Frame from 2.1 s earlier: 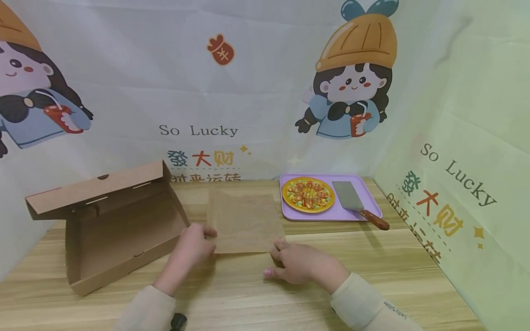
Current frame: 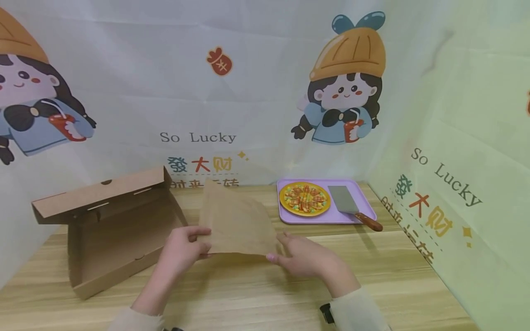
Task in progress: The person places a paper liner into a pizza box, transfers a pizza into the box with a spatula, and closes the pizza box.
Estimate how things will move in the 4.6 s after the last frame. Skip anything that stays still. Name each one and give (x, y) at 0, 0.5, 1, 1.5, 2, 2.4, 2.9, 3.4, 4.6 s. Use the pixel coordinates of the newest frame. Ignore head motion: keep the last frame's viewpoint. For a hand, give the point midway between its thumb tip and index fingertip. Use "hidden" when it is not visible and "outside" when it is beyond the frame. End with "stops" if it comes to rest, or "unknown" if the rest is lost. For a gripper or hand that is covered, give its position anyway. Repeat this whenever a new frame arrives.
brown paper liner: (237, 222) (235, 222) (224, 223) (201, 233) (169, 237) (141, 236) (135, 237) stops
left hand: (209, 233) (206, 234) (195, 239) (175, 249) (144, 251) (119, 250) (114, 249) (110, 246) (105, 248)

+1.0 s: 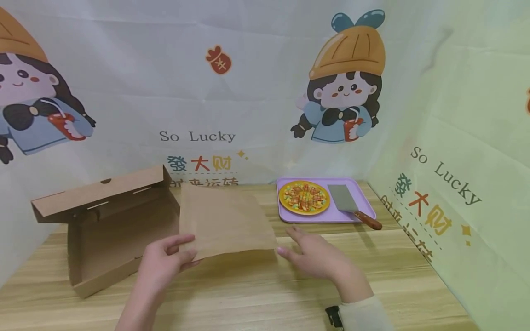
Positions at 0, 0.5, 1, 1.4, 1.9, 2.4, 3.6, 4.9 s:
brown paper liner: (224, 222) (200, 232) (168, 236) (141, 235) (134, 236) (134, 236) (131, 238) (128, 237)
left hand: (195, 238) (174, 248) (143, 250) (119, 249) (113, 248) (110, 245) (105, 247) (193, 221)

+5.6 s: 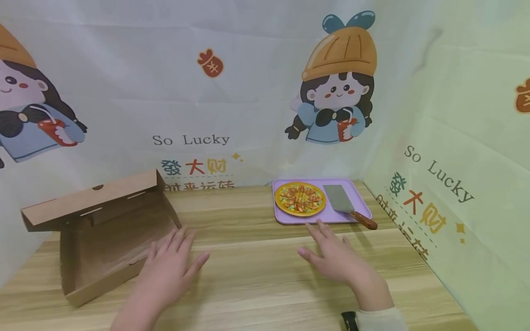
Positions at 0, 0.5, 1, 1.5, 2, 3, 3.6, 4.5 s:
metal spatula with wooden handle: (346, 207) (346, 207) (346, 207) (344, 205) (344, 206) (344, 206) (342, 205) (332, 198)
left hand: (202, 236) (180, 240) (144, 251) (96, 261) (101, 276) (95, 273) stops
right hand: (295, 230) (305, 224) (324, 208) (346, 202) (344, 212) (339, 216) (341, 214) (334, 205)

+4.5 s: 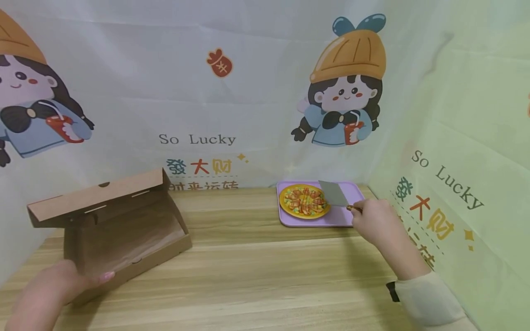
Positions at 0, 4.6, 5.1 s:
metal spatula with wooden handle: (341, 201) (319, 232) (317, 227)
right hand: (340, 208) (324, 237) (317, 237)

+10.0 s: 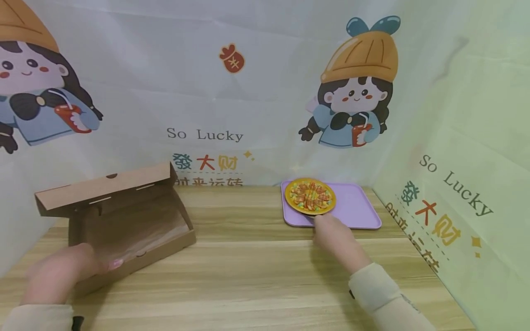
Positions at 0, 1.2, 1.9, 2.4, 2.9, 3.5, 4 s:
metal spatula with wooden handle: (311, 217) (317, 218) (322, 217) (324, 216) (326, 217) (323, 216) (310, 218)
toy pizza: (311, 196) (308, 197) (309, 197) (311, 197) (312, 198) (308, 196) (289, 197)
right hand: (309, 230) (316, 227) (319, 224) (320, 224) (321, 224) (320, 223) (304, 221)

